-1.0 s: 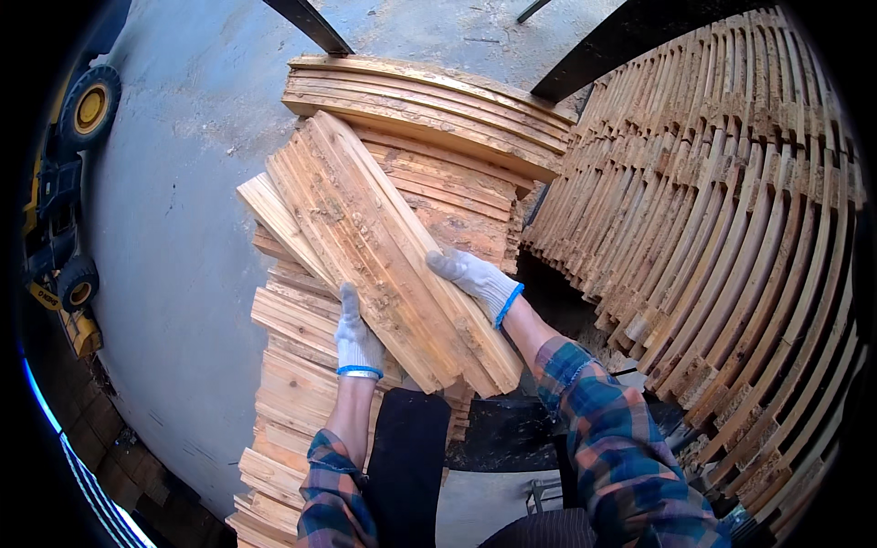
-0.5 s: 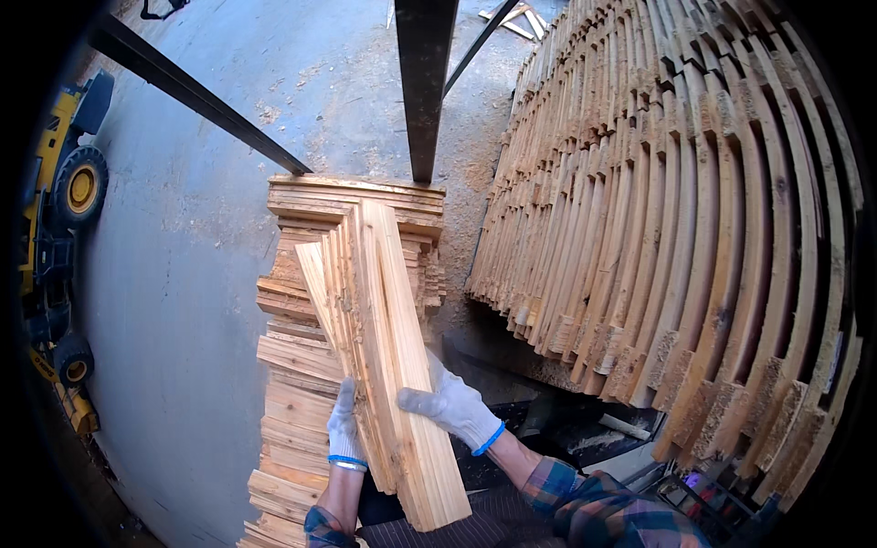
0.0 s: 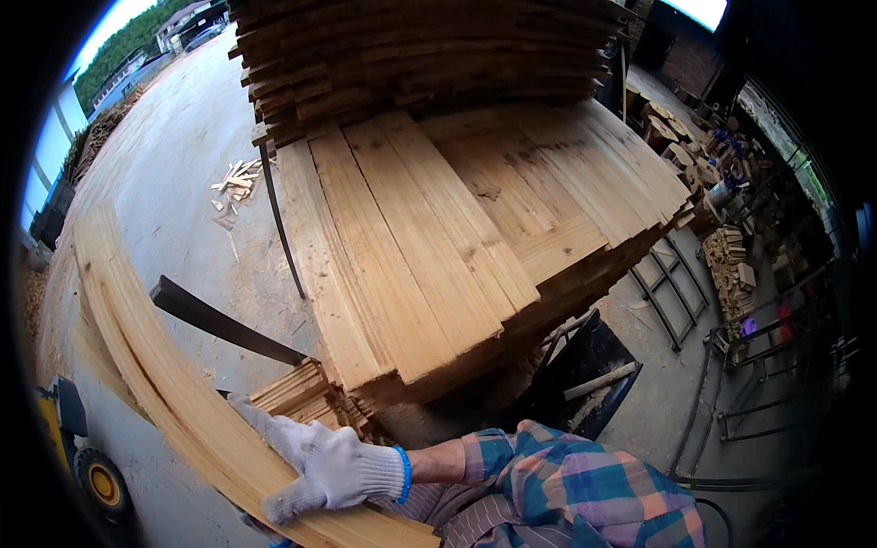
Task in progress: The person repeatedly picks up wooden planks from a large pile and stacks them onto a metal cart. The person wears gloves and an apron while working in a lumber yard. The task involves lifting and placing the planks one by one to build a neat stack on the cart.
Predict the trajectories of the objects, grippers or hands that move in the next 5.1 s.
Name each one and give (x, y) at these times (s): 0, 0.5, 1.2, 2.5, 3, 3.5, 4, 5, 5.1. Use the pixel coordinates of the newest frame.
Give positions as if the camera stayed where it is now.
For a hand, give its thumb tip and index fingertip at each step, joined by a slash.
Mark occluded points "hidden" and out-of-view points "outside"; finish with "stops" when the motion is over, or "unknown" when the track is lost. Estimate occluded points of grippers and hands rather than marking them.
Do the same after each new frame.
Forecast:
bundle of wooden planks: (185, 404) (416, 238) (405, 248) (329, 274) (381, 259) (400, 243) (390, 257) (536, 194) (539, 193)
wooden plank: hidden hidden (575, 193) (626, 205) stops
wooden plank: hidden hidden hidden (613, 136) (547, 117) (556, 114) stops
wooden plank with dark knot: hidden hidden hidden hidden hidden hidden (475, 240) (455, 238) (455, 238)
left hand: (228, 475)/(221, 449) (389, 251)/(364, 256) (395, 243)/(370, 246) (306, 286)/(288, 283) (377, 268)/(337, 272) (387, 249)/(341, 260) (398, 245)/(366, 257) (497, 189)/(491, 191) (492, 196)/(484, 200)
right hand: (269, 512)/(246, 396) (437, 215)/(444, 200) (565, 177)/(537, 153) (630, 156)/(603, 126) (569, 119)/(551, 106) (448, 243)/(401, 187) (467, 218)/(459, 189) (560, 148)/(544, 140) (564, 150)/(549, 139)

